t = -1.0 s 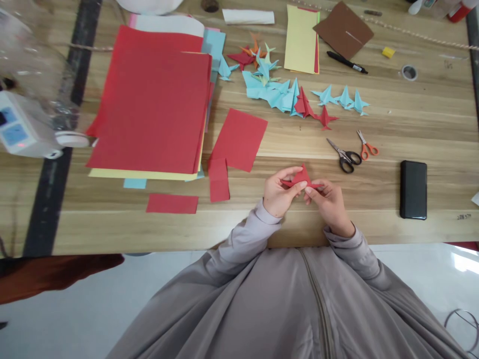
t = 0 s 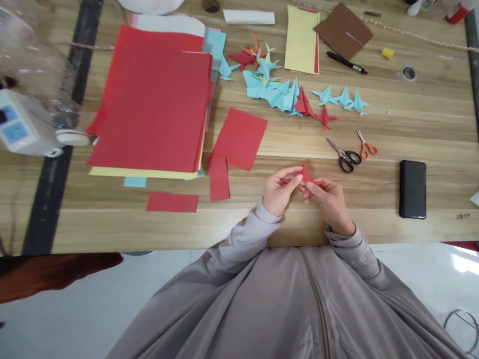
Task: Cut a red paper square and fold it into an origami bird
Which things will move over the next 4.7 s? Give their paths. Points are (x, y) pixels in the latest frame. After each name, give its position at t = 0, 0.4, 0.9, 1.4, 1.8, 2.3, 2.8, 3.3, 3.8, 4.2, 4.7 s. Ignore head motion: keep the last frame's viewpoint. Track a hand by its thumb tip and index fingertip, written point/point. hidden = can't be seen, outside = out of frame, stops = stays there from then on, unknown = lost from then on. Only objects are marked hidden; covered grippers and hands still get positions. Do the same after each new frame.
red origami bird: (305, 176) (304, 177) (310, 169) (311, 180) stops
left hand: (306, 176)/(304, 168) (304, 177)/(303, 172) (286, 161)/(299, 171) (313, 187)/(305, 181) (310, 185)/(304, 177) (312, 187)/(306, 178) (309, 184)/(304, 176) (305, 181)/(302, 180) (307, 182)/(304, 181) (307, 181)/(303, 181) (308, 182)/(306, 183)

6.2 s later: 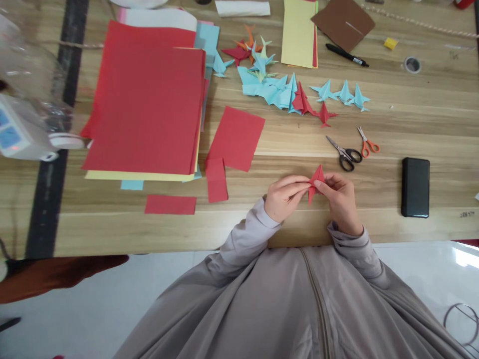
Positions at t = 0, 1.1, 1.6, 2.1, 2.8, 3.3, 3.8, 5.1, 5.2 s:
red origami bird: (317, 179) (311, 183) (315, 183) (314, 182) (313, 181) (310, 182) (313, 177) (309, 187) (311, 188)
left hand: (307, 190)/(316, 187) (311, 186)/(299, 189) (310, 188)/(313, 182) (309, 189)/(310, 190) (312, 186)/(308, 188) (310, 182)/(306, 191) (313, 186)/(309, 191) (310, 193)/(311, 185) (311, 193)/(311, 187)
right hand: (314, 182)/(317, 180) (306, 189)/(311, 188) (309, 188)/(310, 189) (310, 188)/(309, 191) (315, 180)/(310, 191) (306, 191)/(306, 195) (312, 183)/(310, 191) (312, 188)/(311, 184) (312, 189)/(310, 184)

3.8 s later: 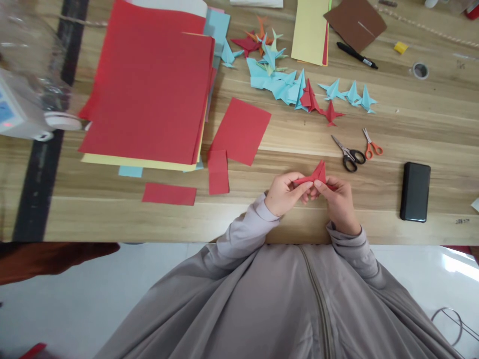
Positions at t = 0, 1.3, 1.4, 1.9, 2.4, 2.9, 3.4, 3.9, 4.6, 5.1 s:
red origami bird: (317, 176) (313, 185) (314, 186) (314, 189) (320, 183) (317, 186) (321, 186) (320, 181) (319, 166) (312, 157)
left hand: (316, 184)/(312, 189) (313, 191)/(315, 183) (314, 191)/(315, 185) (319, 195)/(316, 187) (316, 185)/(312, 195) (319, 188)/(309, 193) (319, 187)/(314, 193) (316, 182)/(308, 188) (319, 165)/(309, 165) (313, 160)/(305, 160)
right hand: (315, 181)/(313, 189) (315, 186)/(315, 182) (315, 187)/(314, 182) (311, 190)/(309, 186) (313, 188)/(310, 184) (316, 181)/(315, 187) (324, 175)/(322, 191) (314, 181)/(312, 189) (321, 164)/(317, 169) (309, 164)/(309, 164)

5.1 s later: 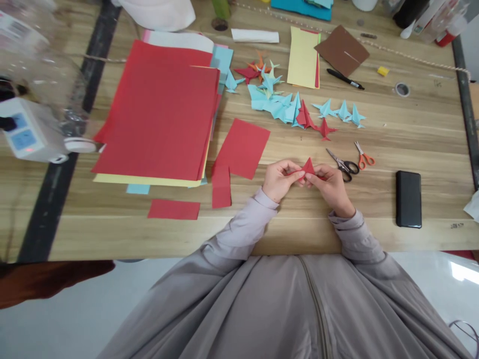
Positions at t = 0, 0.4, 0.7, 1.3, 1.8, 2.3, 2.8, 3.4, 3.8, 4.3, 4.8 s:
left hand: (309, 172)/(301, 172) (302, 164)/(299, 164) (309, 175)/(309, 168) (309, 176)/(312, 171) (309, 178)/(303, 171) (306, 172)/(303, 160) (305, 173)/(302, 170) (307, 174)/(298, 165) (302, 167)/(299, 158) (307, 172)/(304, 172) (311, 177)/(305, 173)
right hand: (305, 176)/(306, 176) (305, 173)/(307, 179) (311, 168)/(310, 177) (310, 169)/(314, 157) (304, 178)/(304, 171) (305, 179)/(307, 166) (308, 173)/(308, 170) (304, 176)/(306, 176) (307, 173)/(310, 173) stops

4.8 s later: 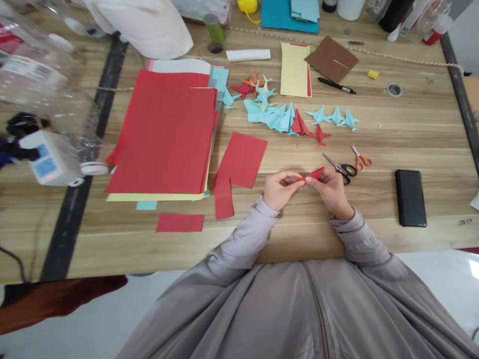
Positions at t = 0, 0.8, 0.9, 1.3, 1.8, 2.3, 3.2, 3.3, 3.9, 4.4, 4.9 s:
red origami bird: (312, 176) (312, 174) (312, 175) (311, 175) (312, 175) (310, 177) (307, 173) (306, 171) stops
left hand: (308, 182)/(303, 179) (307, 180)/(302, 177) (308, 180)/(302, 178) (309, 184)/(302, 176) (308, 180)/(302, 176) (299, 171)/(300, 176) (304, 177)/(298, 176) (300, 173)/(297, 175) (307, 181)/(300, 166) (304, 177)/(301, 167) (303, 177)/(300, 176)
right hand: (305, 179)/(309, 180) (307, 176)/(308, 178) (305, 178)/(308, 178) (304, 179)/(308, 180) (305, 178)/(309, 180) (302, 181)/(307, 181) (306, 178)/(309, 183) (309, 174)/(310, 180) (311, 174)/(310, 171) (311, 173)/(313, 164) (315, 170)/(310, 174)

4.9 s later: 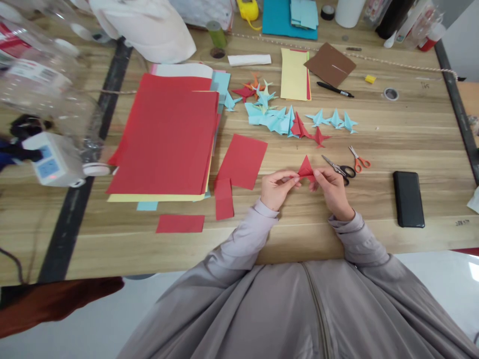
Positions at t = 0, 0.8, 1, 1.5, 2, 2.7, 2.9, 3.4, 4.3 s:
red origami bird: (306, 170) (303, 179) (300, 180) (303, 178) (302, 186) (306, 173) (305, 172) (294, 167) (293, 163)
black-handled scissors: (339, 170) (339, 170) (339, 170) (339, 170) (339, 170) (339, 170) (339, 170) (335, 172) (316, 204)
left hand: (303, 178)/(299, 177) (298, 175)/(294, 171) (297, 173)/(290, 165) (299, 174)/(296, 178) (304, 176)/(299, 179) (307, 173)/(293, 165) (303, 170)/(290, 166) (297, 168)/(286, 162) (296, 168)/(293, 163)
right hand: (314, 171)/(309, 175) (305, 180)/(309, 186) (299, 188)/(306, 192) (297, 189)/(300, 189) (309, 184)/(310, 184) (305, 188)/(308, 192) (320, 183)/(320, 188) (339, 181)/(341, 173) (327, 214)/(307, 205)

